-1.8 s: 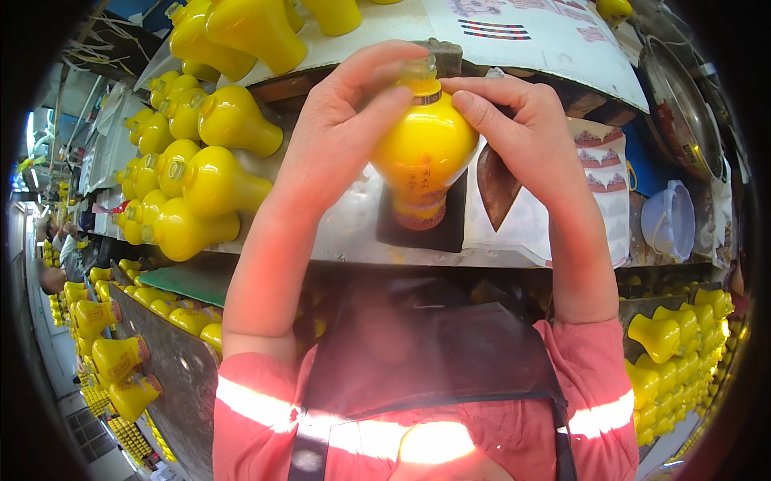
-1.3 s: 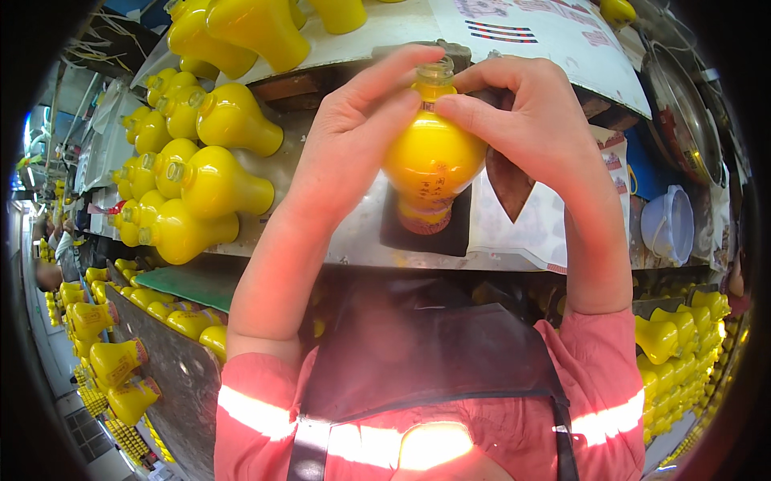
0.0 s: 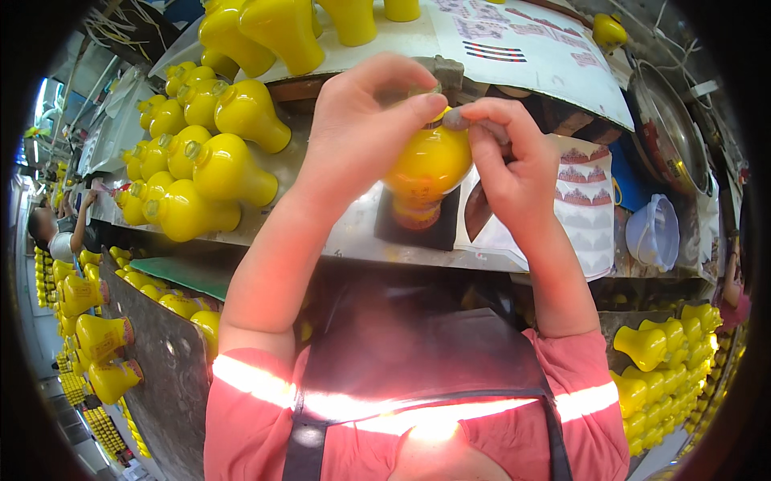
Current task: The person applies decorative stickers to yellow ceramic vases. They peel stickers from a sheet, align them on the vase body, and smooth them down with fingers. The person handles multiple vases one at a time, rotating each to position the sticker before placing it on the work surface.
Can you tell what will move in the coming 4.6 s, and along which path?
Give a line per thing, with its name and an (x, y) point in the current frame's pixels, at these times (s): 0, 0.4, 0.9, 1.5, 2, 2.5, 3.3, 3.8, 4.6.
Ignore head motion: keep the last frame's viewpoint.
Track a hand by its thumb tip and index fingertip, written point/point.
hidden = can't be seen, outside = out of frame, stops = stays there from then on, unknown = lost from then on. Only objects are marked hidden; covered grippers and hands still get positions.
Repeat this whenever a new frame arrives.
yellow vase with red decals: (426, 159) (417, 156) (418, 165) (413, 169) (415, 163) (415, 163) (420, 168) (419, 165) (423, 158)
brown pointed scraper: (478, 209) (455, 238) (466, 237) (456, 248) (470, 238) (464, 241) (473, 246) (478, 212) (486, 207)
small grey smoothing pad: (455, 119) (439, 140) (447, 138) (432, 147) (449, 135) (436, 143) (451, 149) hidden hidden
left hand: (437, 102)/(430, 92) (428, 116)/(422, 103) (426, 131)/(417, 111) (429, 121)/(421, 104) (425, 116)/(421, 103) (427, 118)/(423, 104) (431, 122)/(426, 105) (421, 111)/(420, 96) (416, 139)/(416, 88)
right hand: (471, 131)/(463, 112) (447, 170)/(433, 152) (458, 167)/(453, 141) (447, 184)/(430, 160) (463, 167)/(448, 141) (459, 164)/(432, 148) (466, 174)/(447, 155) (459, 124)/(442, 101) (457, 117)/(445, 101)

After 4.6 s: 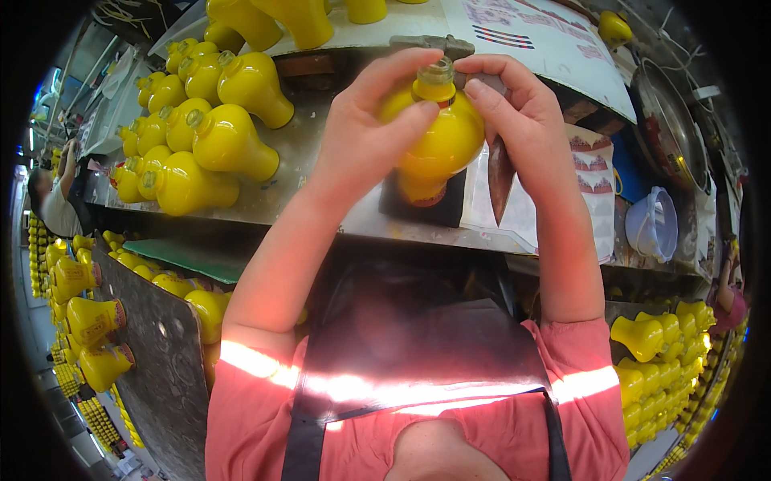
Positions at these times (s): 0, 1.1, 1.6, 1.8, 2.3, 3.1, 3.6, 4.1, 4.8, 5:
yellow vase with red decals: (431, 135) (451, 147) (151, 337) (123, 424) (125, 418) (120, 409) stops
yellow ceramic vase: (300, 17) (300, 17) (300, 17) (300, 17) (300, 17) (300, 17) (307, 5) (319, 33) (415, 119) (413, 123)
brown pointed scraper: (499, 180) (489, 203) (494, 146) (470, 115) (478, 59) (479, 127) (533, 198) (486, 205) (497, 207) (499, 208)
small grey smoothing pad: hidden hidden (406, 78) (387, 63) (418, 33) (407, 97) (484, 156) (432, 151) (469, 144) (477, 142)
left hand: (431, 108)/(433, 59) (448, 113)/(429, 106) (81, 377)/(76, 376) (84, 427)/(85, 431) (96, 424)/(101, 430) (67, 298)/(49, 287) outside outside (422, 108)/(397, 57) (427, 136)/(403, 92)
right hand: (472, 89)/(459, 75) (483, 121)/(474, 99) (431, 54)/(406, 51) (400, 36)/(383, 37) (421, 9)/(412, 11) (414, 74)/(402, 78) (494, 143)/(483, 146) (437, 133)/(425, 139) (430, 124)/(455, 100) (491, 149)/(484, 142)

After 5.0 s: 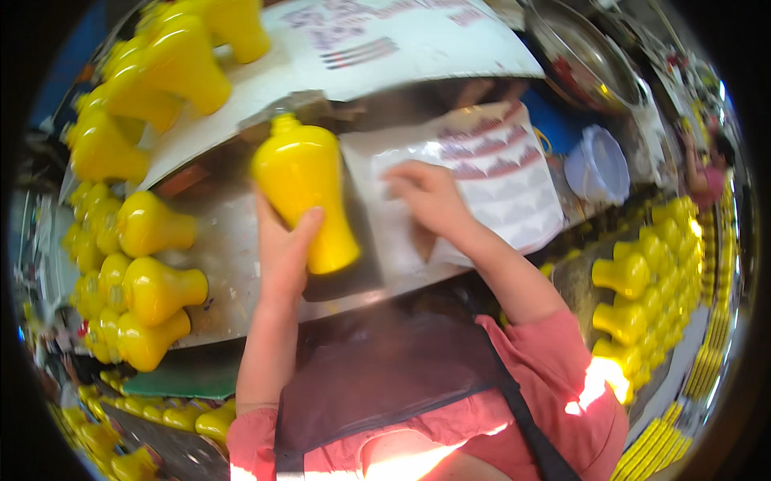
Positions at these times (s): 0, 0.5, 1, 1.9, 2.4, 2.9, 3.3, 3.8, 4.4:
yellow ceramic vase: (305, 190) (329, 165) (331, 150) (339, 194) (335, 198) (341, 198) stops
brown pointed scraper: (423, 238) (426, 219) (441, 178) (344, 107) hidden hidden hidden hidden hidden
small grey smoothing pad: (371, 190) (390, 170) hidden hidden hidden hidden hidden hidden hidden
wet sheet of pink and red decals: hidden hidden hidden hidden (92, 131) (92, 131) (92, 131) (113, 131) (115, 130)
left hand: (317, 212)/(278, 170) (347, 188)/(270, 159) (350, 174)/(291, 140) (352, 231)/(288, 178) (339, 238)/(291, 205) (38, 208)/(52, 201) (89, 136)/(96, 132) (104, 146)/(111, 148) (106, 152)/(114, 158)
right hand: (391, 183)/(382, 176) (397, 165)/(388, 155) (416, 121)/(398, 141) (285, 98)/(300, 97) (286, 130)/(297, 117) (300, 135)/(305, 118) (314, 139)/(316, 119) (309, 145)/(303, 124) (308, 148)/(295, 125)

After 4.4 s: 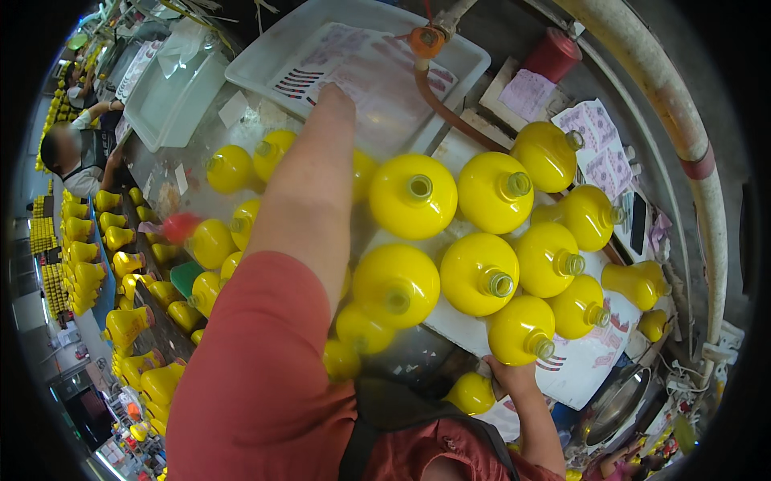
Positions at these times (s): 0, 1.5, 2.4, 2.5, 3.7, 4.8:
brown pointed scraper: hidden hidden hidden hidden (390, 401) (455, 419)
wet sheet of pink and red decals: (367, 79) (368, 81) (280, 93) (278, 97) (285, 323) (285, 319)
left hand: (331, 73)/(331, 79) (319, 44)/(318, 45) (211, 46)/(214, 45) (201, 49)/(204, 46) (219, 340)/(230, 316) (324, 368)/(320, 354)
right hand: (484, 359)/(495, 337) (488, 355)/(494, 335) (491, 344)/(506, 341) (490, 345)/(505, 343) (353, 371)/(353, 363) (435, 381)/(433, 366)

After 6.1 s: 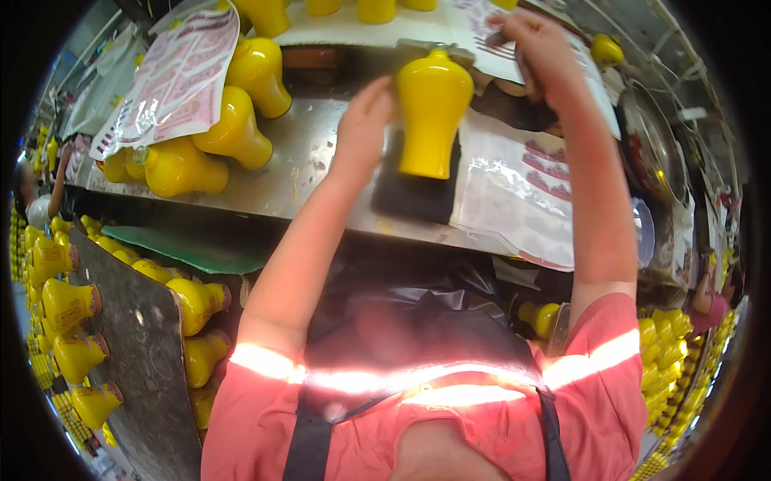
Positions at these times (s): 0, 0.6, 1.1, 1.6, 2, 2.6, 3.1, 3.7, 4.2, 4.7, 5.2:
brown pointed scraper: (528, 75) (447, 168) (448, 194) (452, 205) (447, 217) (452, 226) (531, 245) hidden hidden (518, 294) (495, 277)
small grey smoothing pad: (495, 38) hidden hidden hidden hidden hidden (557, 200) (534, 229) (525, 244) (536, 256) (529, 200)
red patterned decal strip: (548, 186) (548, 186) (548, 186) (548, 186) (548, 186) (548, 186) (559, 191) (553, 215) (547, 228) (551, 228) (516, 213)
left hand: (388, 92)/(387, 74) (427, 119)/(422, 94) (421, 127)/(390, 77) (435, 137)/(409, 98) (434, 147)/(387, 95) (419, 151)/(381, 97) (415, 156)/(388, 115) (421, 163)/(393, 104) (486, 214)/(506, 194) (482, 219)/(500, 211) (502, 197)/(511, 179)
right hand: (502, 16)/(490, 20) (441, 118)/(455, 91) (429, 134)/(438, 108) (444, 160)/(467, 121) (439, 165)/(452, 137) (443, 168)/(449, 141) (543, 205)/(543, 193) (514, 251)/(527, 227) (503, 263)/(518, 237) (523, 256)/(524, 252) (511, 218)/(505, 192)

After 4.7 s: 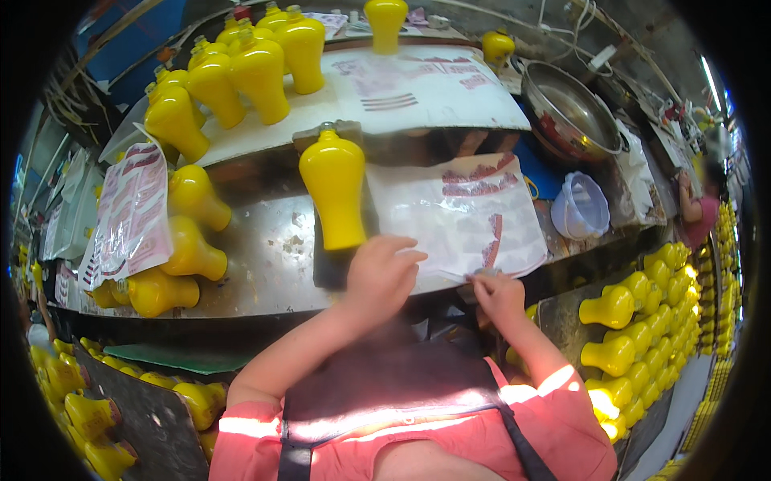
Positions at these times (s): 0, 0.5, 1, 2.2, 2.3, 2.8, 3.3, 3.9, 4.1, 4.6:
brown pointed scraper: (483, 315) (439, 313) (442, 290) (417, 262) (412, 256) (401, 258) (397, 274) (395, 278) stops
small grey smoothing pad: (488, 274) (447, 234) hidden hidden hidden hidden (377, 212) stops
red patterned decal strip: (492, 244) (446, 248) (377, 252) (355, 237) (360, 236) (356, 238) (354, 243) stops
left hand: (411, 267)/(422, 255) (422, 241)/(420, 225) (353, 239)/(347, 232) (334, 232)/(307, 209) (345, 234)/(317, 207) (340, 239)/(319, 211) (338, 242)/(319, 214) stops
right hand: (475, 280)/(475, 275) (434, 258)/(424, 235) (393, 270)/(393, 265) (368, 229)/(393, 239) (370, 216)/(393, 222) (361, 214)/(376, 176) (365, 237)/(376, 193) (364, 243)/(377, 192) (362, 243)/(377, 193) (369, 246)/(376, 191)

